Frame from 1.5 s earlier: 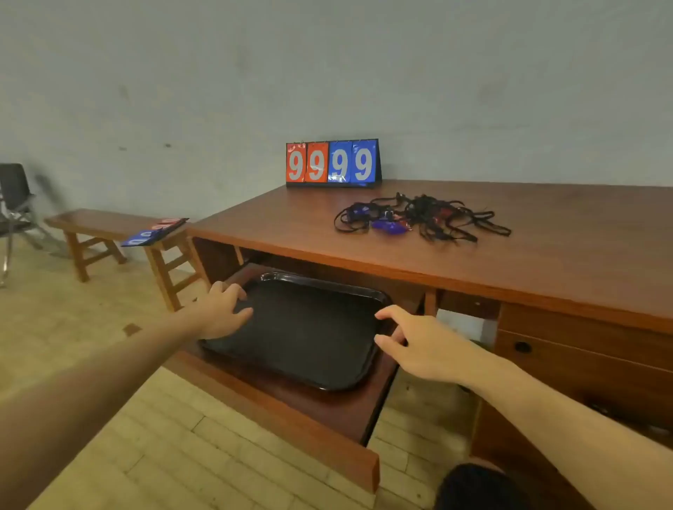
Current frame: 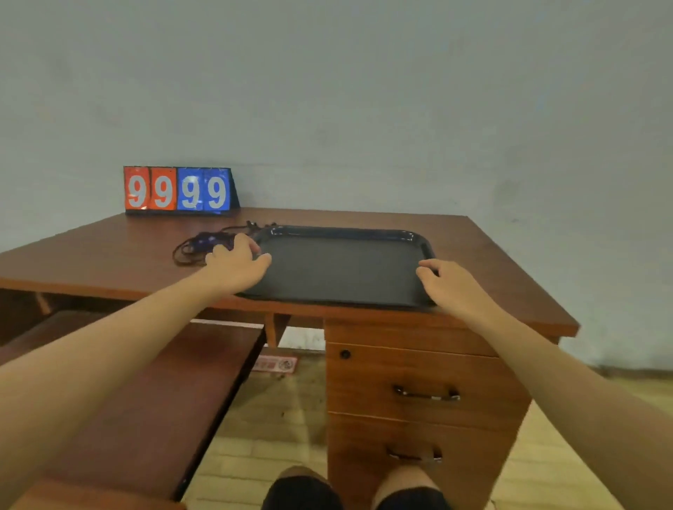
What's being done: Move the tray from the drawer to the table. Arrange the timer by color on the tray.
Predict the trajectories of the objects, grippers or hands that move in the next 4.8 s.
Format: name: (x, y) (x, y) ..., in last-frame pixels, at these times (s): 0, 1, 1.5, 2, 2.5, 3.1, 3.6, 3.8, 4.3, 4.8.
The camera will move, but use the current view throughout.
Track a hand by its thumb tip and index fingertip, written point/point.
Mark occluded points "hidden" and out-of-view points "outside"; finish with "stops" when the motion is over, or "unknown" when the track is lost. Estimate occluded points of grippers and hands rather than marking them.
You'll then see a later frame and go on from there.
black plastic tray: (339, 267) (400, 263) (422, 269) stops
red whistle: (287, 241) (287, 241) (287, 241) (287, 241) (288, 241) (310, 216) (356, 236) (356, 236) hidden hidden
red whistle: hidden hidden hidden hidden hidden (283, 243) (282, 238) (292, 234) (320, 226) (336, 199)
left hand: (268, 256)/(253, 251) (333, 256)/(330, 249) (288, 237)/(285, 234) (280, 246)/(282, 243) (282, 252)/(287, 238) (288, 247)/(283, 239) (284, 243)/(287, 231) (297, 240)/(294, 234) (330, 222)/(330, 208) (337, 194)/(338, 189)
right hand: (419, 265)/(418, 256) (471, 259)/(468, 259) (388, 263)/(387, 263) (329, 227)/(320, 226) (302, 245)/(282, 233) (312, 211)/(308, 214) (350, 236)/(358, 241) (345, 238)/(357, 239) (352, 233)/(364, 243) (357, 228)/(368, 241)

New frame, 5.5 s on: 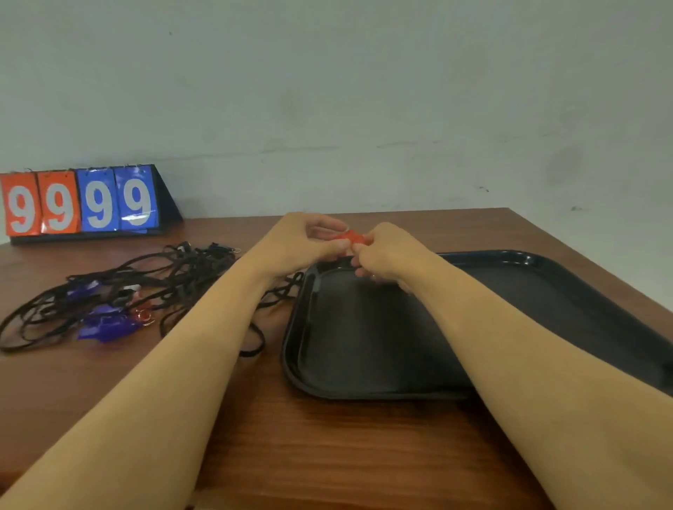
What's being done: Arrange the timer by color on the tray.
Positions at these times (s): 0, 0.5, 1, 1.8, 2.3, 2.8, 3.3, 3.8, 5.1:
red whistle: (360, 241) (361, 251) (360, 260) (358, 269) stops
red whistle: (345, 238) (332, 258) (334, 261) (343, 268) (342, 270) stops
blue whistle: (109, 329) (109, 329) (109, 329) (109, 329) (109, 329) (109, 329) (99, 328) hidden (348, 226)
red whistle: (139, 313) (139, 313) (139, 313) (139, 313) (139, 313) (139, 313) (139, 313) (139, 313) (403, 252)
left hand: (352, 246)/(348, 231) (350, 259)/(341, 240) (344, 251)/(338, 242) (344, 259)/(342, 252) (341, 252)/(339, 247) (204, 231)/(205, 229) (124, 327)/(115, 317) (17, 297)/(46, 299) (379, 240)/(365, 221)
right hand: (352, 252)/(356, 256) (347, 242)/(359, 241) (354, 255)/(364, 261) (361, 265)/(368, 272) (356, 264)/(366, 269) (304, 245)/(308, 240) (272, 264)/(271, 264) (174, 285)/(174, 284) (398, 227)/(397, 224)

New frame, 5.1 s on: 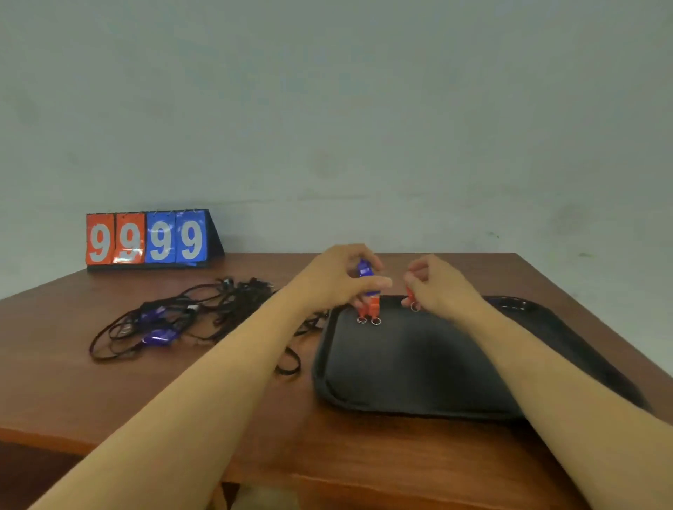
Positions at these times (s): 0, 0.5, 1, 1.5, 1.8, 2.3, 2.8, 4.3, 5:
blue whistle: (365, 273) (388, 291) (386, 304) (404, 305) (420, 307) (407, 310) (400, 307) (380, 305) (380, 305)
red whistle: (411, 293) (415, 283) (412, 284) (412, 281) (421, 275) (436, 264) (424, 279) (406, 289) (400, 303)
left hand: (390, 285)/(379, 268) (402, 300)/(393, 276) (401, 307)/(395, 291) (391, 296)/(394, 295) (416, 305)/(420, 291) (405, 315)/(420, 308) (407, 310)/(413, 303) (354, 252)/(359, 265) (349, 272)/(349, 287)
right hand: (407, 272)/(406, 269) (410, 288)/(413, 275) (408, 289)/(408, 277) (408, 286)/(408, 277) (428, 278)/(431, 264) (431, 268)/(432, 257) (418, 282)/(419, 270) (402, 275)/(404, 269) (394, 291)/(395, 286)

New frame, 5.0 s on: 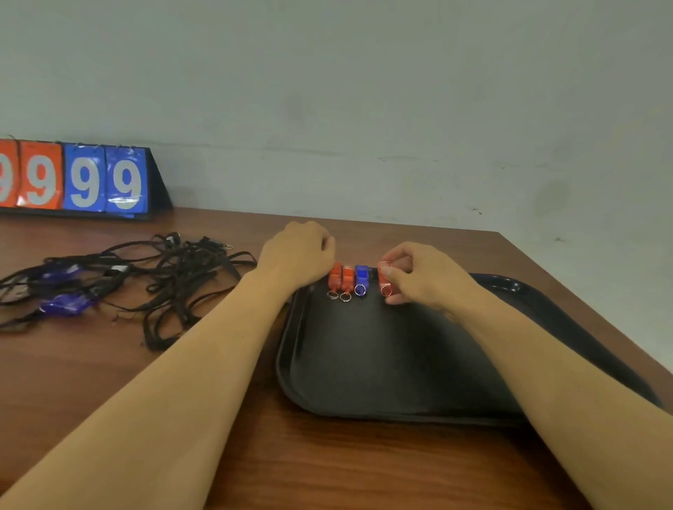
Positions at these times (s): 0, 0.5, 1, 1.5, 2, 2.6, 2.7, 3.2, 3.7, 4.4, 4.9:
blue whistle: (65, 305) (65, 305) (65, 305) (68, 305) (37, 336) (13, 359) (13, 359) (45, 338) (330, 258) (411, 253) (406, 283)
black whistle: (111, 278) (111, 278) (111, 278) (111, 278) (111, 278) hidden hidden hidden (430, 262) (421, 267) (422, 263)
left hand: (326, 238)/(325, 257) (327, 240)/(326, 254) (298, 220)/(302, 240) (85, 323)/(64, 297) outside/(20, 293) outside/(14, 279) outside/(5, 277) (46, 336)/(26, 330) (350, 236)/(343, 224) (421, 242)/(425, 239) (412, 259)/(402, 266)
right hand: (379, 264)/(380, 259) (374, 265)/(376, 263) (350, 258)/(357, 246) (305, 283)/(304, 276) (209, 266)/(206, 260) (93, 294)/(93, 277) (91, 283)/(94, 264) (216, 264)/(217, 268) (447, 263)/(424, 247) (423, 272)/(429, 263) (428, 270)/(434, 263)

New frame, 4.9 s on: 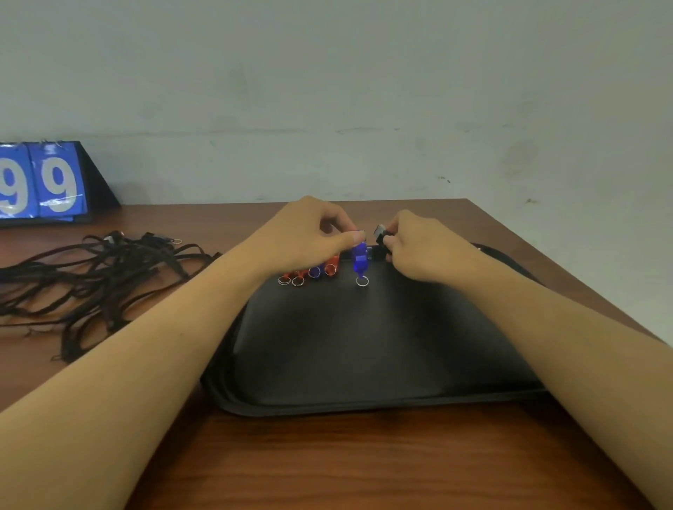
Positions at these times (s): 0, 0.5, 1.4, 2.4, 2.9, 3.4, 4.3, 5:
blue whistle: (361, 259) (352, 264) (357, 270) (359, 260) (350, 257) (347, 258) stops
black whistle: (382, 237) (380, 238) (382, 237) (389, 238) (388, 236) (385, 237) (370, 247) (367, 257)
left hand: (363, 232)/(356, 240) (358, 232)/(356, 229) (368, 261)/(369, 257) (365, 265)/(370, 236) (360, 264)/(344, 239) (357, 258)/(356, 238) (335, 243)/(340, 238) (336, 257)/(343, 249)
right hand: (387, 242)/(393, 235) (379, 239)/(385, 237) (382, 241)/(387, 238) (389, 241)/(391, 243) (382, 241)/(393, 234) (384, 239)/(389, 242) (366, 248)/(373, 246) (364, 253)/(371, 263)

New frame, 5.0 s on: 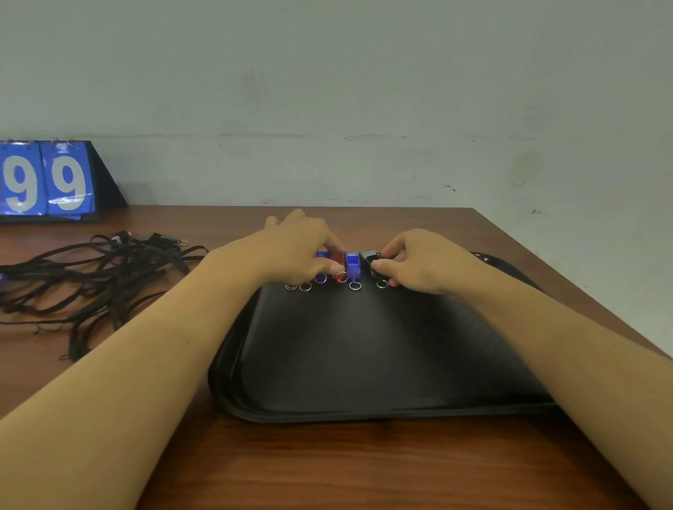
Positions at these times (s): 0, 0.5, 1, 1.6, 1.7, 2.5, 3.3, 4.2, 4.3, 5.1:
blue whistle: hidden outside outside outside outside outside outside (333, 207) (364, 216) (393, 254)
black whistle: hidden hidden hidden hidden hidden hidden (151, 236) (395, 208) (414, 224) (435, 211)
left hand: (343, 263)/(349, 255) (342, 246)/(345, 237) outside outside outside outside outside (345, 201)/(334, 183) (371, 213)/(366, 196) (419, 259)/(389, 248)
right hand: (371, 259)/(378, 270) (379, 245)/(381, 253) (220, 326)/(230, 317) (204, 362)/(217, 338) (205, 358)/(217, 337) (190, 366)/(197, 340) (149, 242)/(150, 236) (392, 206)/(389, 209) (407, 221)/(408, 219) (430, 213)/(436, 210)

